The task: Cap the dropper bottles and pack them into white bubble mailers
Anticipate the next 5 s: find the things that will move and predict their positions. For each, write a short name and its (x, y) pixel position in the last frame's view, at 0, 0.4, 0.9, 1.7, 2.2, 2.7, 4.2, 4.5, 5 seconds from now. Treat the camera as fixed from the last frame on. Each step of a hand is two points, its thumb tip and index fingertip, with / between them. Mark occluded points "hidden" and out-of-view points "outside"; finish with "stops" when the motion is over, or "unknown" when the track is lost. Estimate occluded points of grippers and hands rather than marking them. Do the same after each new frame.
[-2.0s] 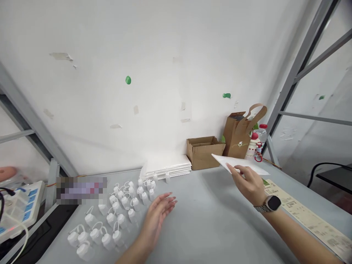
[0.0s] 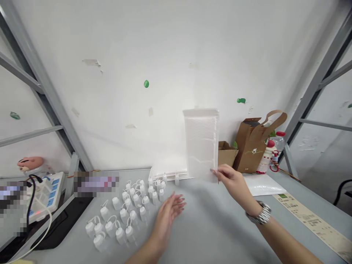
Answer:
white bubble mailer: (202, 145) (195, 231) (192, 227) (192, 228) (190, 232) (185, 237) (183, 237) (181, 243) outside
small white-capped dropper bottle: (177, 180) (177, 180) (177, 180) (187, 175) (199, 190) (195, 199) hidden hidden hidden
left hand: (175, 193)/(181, 197) (186, 202)/(185, 200) (188, 207)/(186, 203) (189, 210)/(187, 206) (194, 216)/(189, 211) (188, 205)/(190, 210) (187, 204)/(190, 211) (187, 204)/(190, 209) (126, 242)/(115, 228)
right hand: (213, 170)/(215, 179) (213, 215)/(213, 218) (180, 176)/(179, 166) (186, 174)/(186, 174) (199, 191)/(198, 187) (193, 195)/(194, 201) (188, 207)/(196, 215) (187, 208)/(197, 215) (186, 210)/(195, 216)

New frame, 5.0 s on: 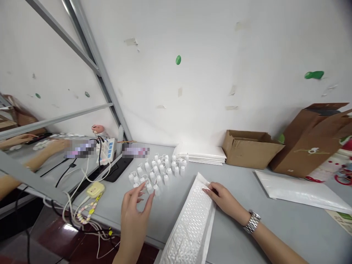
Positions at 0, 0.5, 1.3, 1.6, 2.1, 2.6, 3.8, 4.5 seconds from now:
white bubble mailer: (191, 224) (192, 221) (192, 222) (200, 226) (220, 223) (210, 211) (208, 210) (207, 206)
small white-capped dropper bottle: (150, 189) (150, 189) (142, 193) (134, 193) (205, 181) (201, 182) hidden hidden
small white-capped dropper bottle: hidden hidden hidden hidden (187, 159) (187, 159) (187, 159) (211, 156)
left hand: (153, 193)/(146, 182) (156, 190)/(148, 181) (147, 186)/(149, 184) (143, 187)/(144, 183) (204, 171)/(206, 172) (200, 171)/(200, 174) (215, 193)/(216, 189) (214, 193)/(213, 187)
right hand: (204, 188)/(212, 196) (204, 189)/(212, 196) (204, 188)/(211, 197) (205, 190)/(209, 197) (212, 188)/(213, 193) (208, 192)/(210, 197) (205, 161)/(202, 156) (211, 152)/(210, 154)

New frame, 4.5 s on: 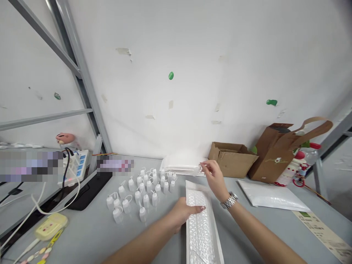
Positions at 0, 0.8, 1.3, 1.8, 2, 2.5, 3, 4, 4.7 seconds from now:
white bubble mailer: (201, 226) (212, 227) (206, 226) (206, 223) (213, 222) (205, 223) (204, 229) (282, 176) (283, 193)
small white-capped dropper bottle: (201, 169) (206, 195) hidden hidden hidden hidden hidden hidden hidden
left hand: (208, 209)/(205, 202) (211, 209)/(211, 216) (201, 194)/(203, 208) (197, 188)/(201, 198) (213, 213)/(210, 205) (206, 202)/(206, 201) (199, 191)/(192, 203) (190, 184)/(190, 188) (195, 189)/(193, 190)
right hand: (202, 165)/(200, 166) (210, 186)/(210, 191) (202, 194)/(204, 206) (207, 188)/(205, 194) (213, 183)/(210, 190) (219, 180)/(206, 186) (204, 194)/(207, 202) (312, 192)/(318, 188) (251, 194)/(252, 190)

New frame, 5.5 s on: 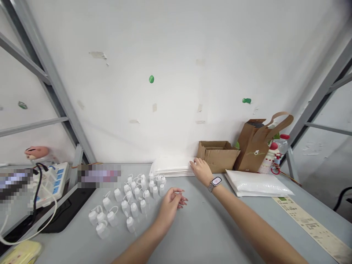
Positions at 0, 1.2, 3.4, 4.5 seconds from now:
white bubble mailer: (173, 164) (191, 189) (195, 239) (185, 231)
small white-capped dropper bottle: (162, 189) (162, 189) (163, 191) (200, 189)
left hand: (183, 191)/(182, 192) (181, 185)/(181, 182) (185, 192)/(186, 190) (194, 207)/(191, 200)
right hand: (191, 165)/(190, 164) (203, 195)/(211, 203) (168, 182)/(166, 184) (205, 182)/(204, 182)

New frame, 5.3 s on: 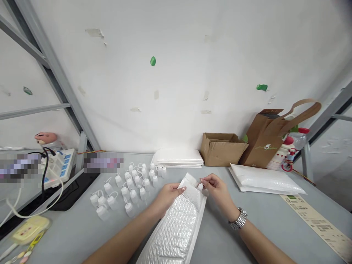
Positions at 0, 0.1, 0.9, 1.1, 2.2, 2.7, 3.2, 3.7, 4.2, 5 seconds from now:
white bubble mailer: (176, 224) (176, 224) (174, 237) (174, 238) (183, 220) (174, 236) (175, 237) (178, 221) (182, 222) (184, 218)
small white-capped dropper bottle: (156, 182) (156, 182) (156, 182) (156, 182) (156, 182) (156, 182) (155, 182) (199, 179) (197, 184) hidden
left hand: (190, 188)/(192, 190) (190, 187)/(192, 190) (188, 187)/(184, 193) (186, 187)/(181, 193) (189, 186)/(193, 187) (189, 188)/(191, 192) (182, 171)/(182, 166) (185, 183)/(190, 186) (189, 186)/(193, 188) (186, 183)/(188, 183)
right hand: (201, 179)/(204, 184) (196, 182)/(201, 188) (171, 169)/(172, 164) (160, 165)/(163, 165) (192, 181)/(199, 193) (190, 181)/(186, 179) (153, 174)/(155, 177) (205, 177)/(203, 177) (200, 175)/(203, 183) (195, 182)/(192, 186)

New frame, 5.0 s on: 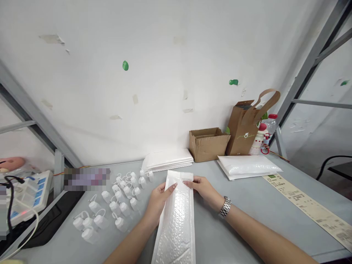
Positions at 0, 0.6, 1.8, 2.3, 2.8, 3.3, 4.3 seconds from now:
white bubble mailer: (177, 220) (175, 226) (259, 164) (257, 163) stops
white bubble mailer: (167, 158) (167, 158) (167, 158) (167, 158) (167, 158) (163, 143) (183, 226)
left hand: (176, 183)/(179, 183) (173, 182)/(174, 186) (169, 183)/(173, 181) (171, 184)/(175, 182) (172, 184)/(175, 183) (173, 184)/(175, 184) (186, 205)/(186, 196)
right hand: (185, 181)/(184, 186) (186, 187)/(178, 185) (242, 166)/(233, 161) (233, 167)/(236, 161) (190, 163)/(186, 158) (186, 149)/(183, 148) (146, 170)/(148, 171)

